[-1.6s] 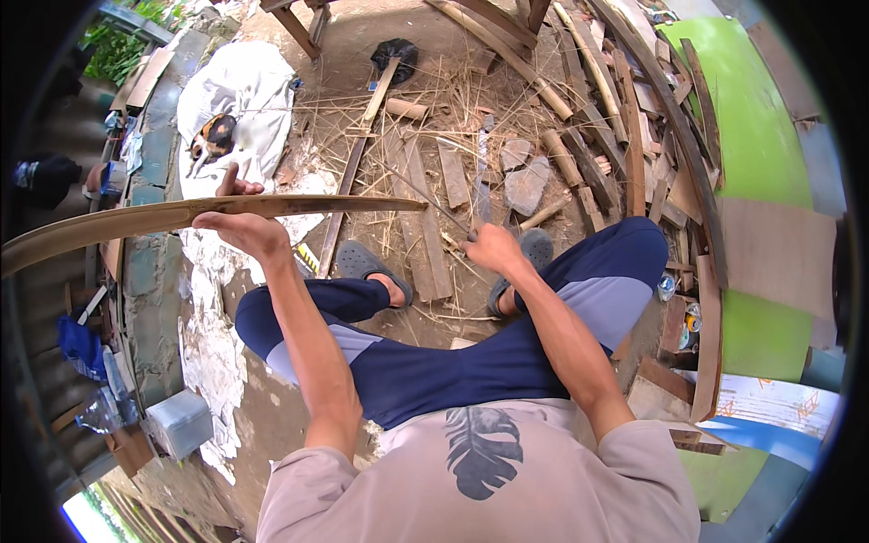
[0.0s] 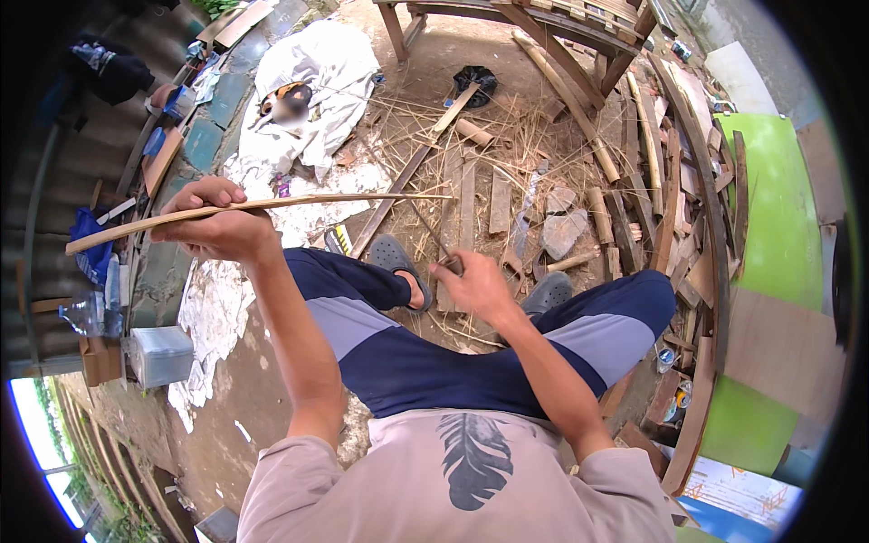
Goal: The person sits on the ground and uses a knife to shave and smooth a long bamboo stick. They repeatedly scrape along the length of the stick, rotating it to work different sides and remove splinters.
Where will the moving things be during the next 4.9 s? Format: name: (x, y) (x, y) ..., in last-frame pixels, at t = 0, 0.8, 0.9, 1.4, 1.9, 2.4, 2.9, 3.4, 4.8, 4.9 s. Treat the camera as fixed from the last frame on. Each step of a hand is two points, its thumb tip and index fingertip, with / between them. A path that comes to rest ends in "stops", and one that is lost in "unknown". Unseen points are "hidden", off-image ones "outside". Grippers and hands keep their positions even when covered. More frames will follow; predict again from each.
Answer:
long split bamboo stick: (265, 202) (257, 211) (257, 210) (268, 221) (271, 222) (268, 224) (276, 231) (284, 226) (274, 222) (276, 221)
long dark-bladed knife: (434, 236) (333, 209) (318, 216) (327, 218) (341, 205) (319, 203) (390, 213) (433, 232) (360, 212) (345, 218)
left hand: (147, 241)/(196, 203) (161, 247)/(215, 208) (162, 244)/(213, 207) (164, 264)/(215, 221) (166, 266)/(215, 224) (164, 268)/(212, 226) (165, 281)/(214, 240) (159, 285)/(205, 242) (150, 274)/(191, 239) (150, 274)/(193, 238)
right hand: (435, 265)/(452, 273) (398, 280)/(409, 280) (392, 279)/(405, 278) (401, 291)/(409, 287) (401, 274)/(409, 274) (387, 268)/(394, 263) (436, 272)/(447, 270) (453, 268)/(460, 266) (411, 268)/(422, 267) (402, 276)/(420, 276)

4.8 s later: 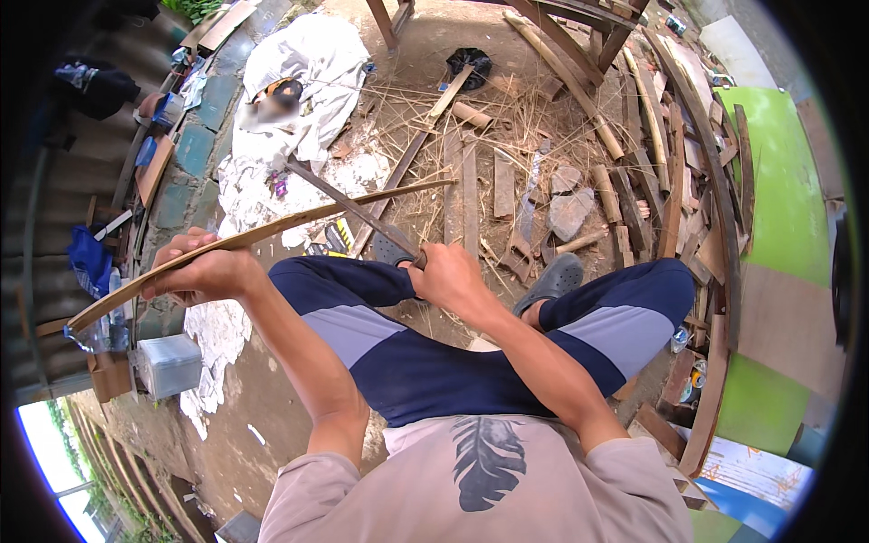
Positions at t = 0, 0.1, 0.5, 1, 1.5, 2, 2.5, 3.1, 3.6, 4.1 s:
long split bamboo stick: (263, 231) (265, 230) (266, 230) (273, 195) (287, 199) (299, 170) (307, 161) (307, 194) (318, 204) (307, 167)
long dark-bladed knife: (357, 210) (341, 218) (365, 212) (472, 221) (410, 202) (458, 218) (474, 218) (476, 213) (465, 230) (466, 228)
left hand: (138, 301)/(177, 257) (138, 300)/(179, 257) (139, 301)/(179, 254) (138, 243)/(184, 204) (230, 232)/(278, 195) (224, 197)/(271, 171) (221, 185)/(267, 164) (237, 237)/(265, 189) (249, 200)/(270, 208) (239, 143)/(254, 155)
right hand: (415, 265)/(426, 263) (406, 275)/(425, 273) (433, 265)/(443, 259) (489, 256)/(491, 263) (451, 252)/(462, 253) (475, 248)/(481, 250) (485, 242)/(489, 251) (495, 246)/(501, 254) (490, 270)/(498, 273) (469, 251)/(473, 260)

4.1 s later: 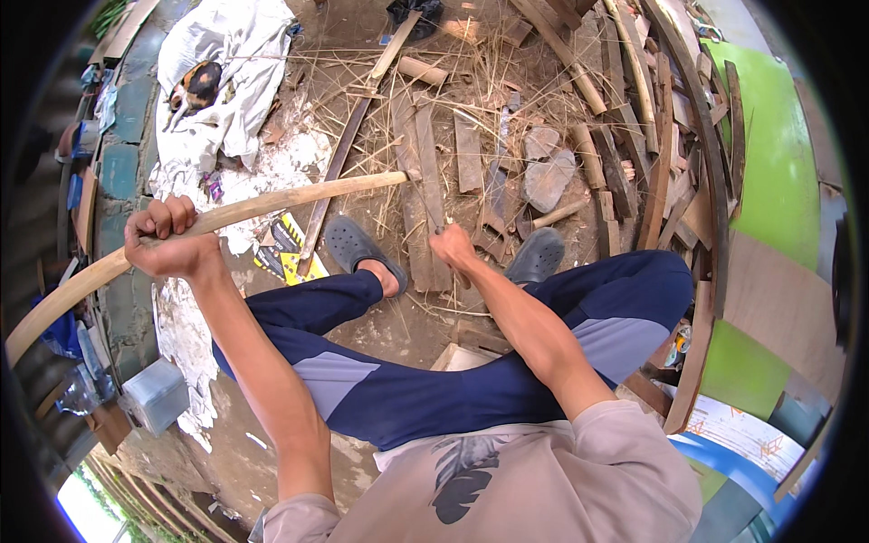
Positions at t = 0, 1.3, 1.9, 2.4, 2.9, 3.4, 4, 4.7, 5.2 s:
long split bamboo stick: (217, 217) (233, 193) (235, 195) (236, 196) (235, 228) (259, 214) (261, 208) stops
long dark-bladed knife: (428, 209) (395, 195) (413, 207) (446, 215) (448, 218) (450, 214) (432, 198) (430, 197) (437, 218)
left hand: (127, 225)/(150, 227) (118, 196)/(142, 199) (120, 198)/(143, 205) (124, 202)/(148, 207) (129, 254)/(150, 248) (131, 259)/(152, 246) (131, 258)/(143, 244) (127, 244)/(142, 230) (125, 235)/(141, 218)
right hand: (434, 237)/(441, 244) (417, 238)/(425, 242) (418, 240)/(426, 244) (451, 241)/(459, 249) (468, 247)/(474, 260) (456, 236)/(463, 240) (464, 233)/(472, 233) (451, 240)/(459, 242) (450, 245)/(458, 246)

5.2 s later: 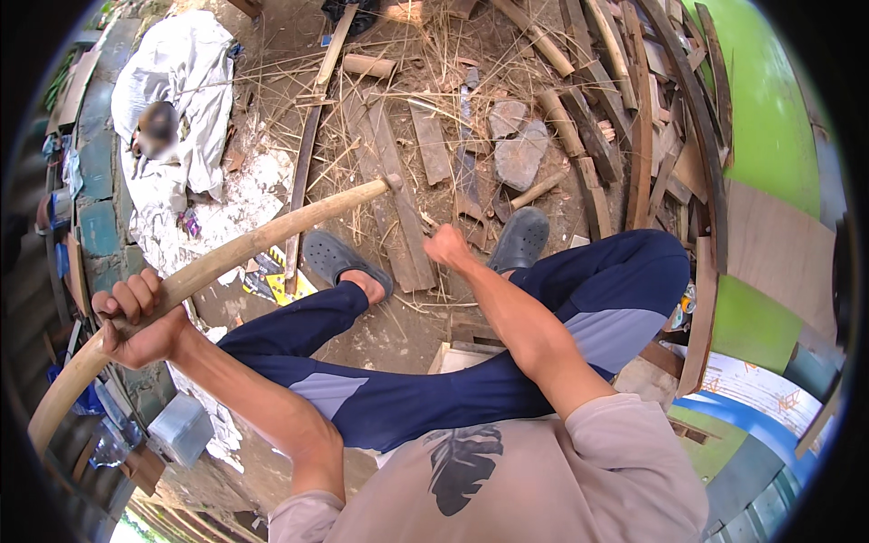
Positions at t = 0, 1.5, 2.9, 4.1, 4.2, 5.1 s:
long split bamboo stick: (213, 262) (137, 373) (179, 462) (186, 449) (180, 443) (178, 414)
long dark-bladed knife: (411, 214) (387, 208) (195, 365) (257, 301) (253, 300) (257, 282)
left hand: (106, 328)/(114, 309) (129, 431)/(134, 339) (161, 535)/(158, 468) (154, 523)/(164, 469) (149, 522)/(158, 465) (141, 526)/(149, 468)
right hand: (429, 241)/(438, 240) (423, 270)/(437, 266) (315, 393)/(325, 374) (351, 330)/(366, 322) (354, 342)/(366, 330) (342, 319)/(349, 307)

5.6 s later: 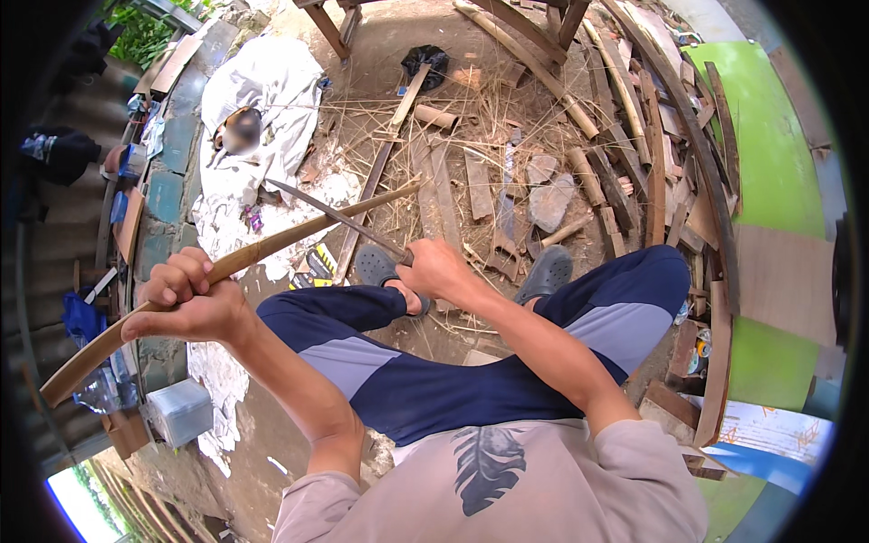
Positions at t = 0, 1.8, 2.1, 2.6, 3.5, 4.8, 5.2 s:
long split bamboo stick: (242, 258) (222, 263) (236, 295) (248, 309) (242, 267) (256, 259) (259, 251)
long dark-bladed knife: (342, 219) (433, 210) (320, 262) (366, 236) (366, 226) (413, 218) (430, 214)
left hand: (121, 345)/(169, 301) (133, 319)/(171, 278) (167, 370)/(198, 313) (190, 397)/(214, 329) (151, 356)/(186, 295) (149, 352)/(181, 296) (144, 347)/(178, 291)
right hand: (406, 268)/(416, 265) (456, 236)/(467, 239) (398, 300)/(408, 295) (426, 275)/(436, 270) (421, 261)/(429, 259) (444, 251)/(453, 251) (450, 246)/(458, 248)

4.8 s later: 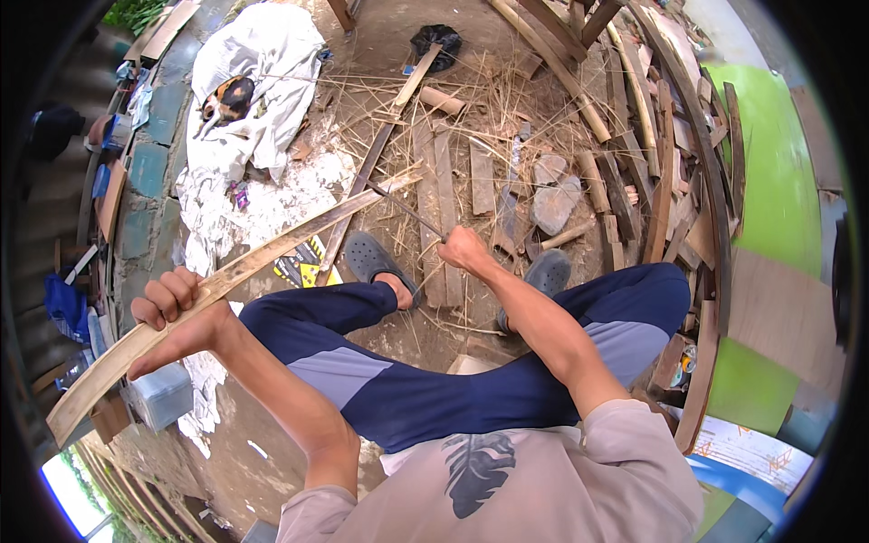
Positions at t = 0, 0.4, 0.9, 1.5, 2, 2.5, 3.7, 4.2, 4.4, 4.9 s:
long split bamboo stick: (242, 269) (244, 258) (240, 258) (235, 260) (237, 218) (240, 215) (235, 209) (235, 222) (238, 231) (240, 229)
long dark-bladed knife: (409, 212) (426, 208) (439, 206) (451, 202) (441, 199) (426, 206) (424, 203) (442, 196) stops
left hand: (131, 384)/(159, 312) (125, 378)/(156, 307) (124, 380)/(154, 309) (116, 362)/(151, 310) (92, 298)/(135, 261) (86, 273)/(124, 253) (86, 253)/(116, 235) (94, 282)/(129, 260) (101, 313)/(135, 276) (97, 308)/(130, 271)
right hand: (439, 250)/(448, 249) (445, 244)/(453, 246) (461, 242)/(469, 242) (474, 235)/(481, 239) (453, 233)/(459, 233) (451, 237)/(458, 240) (448, 222)/(452, 223) (460, 226)/(465, 228) stops

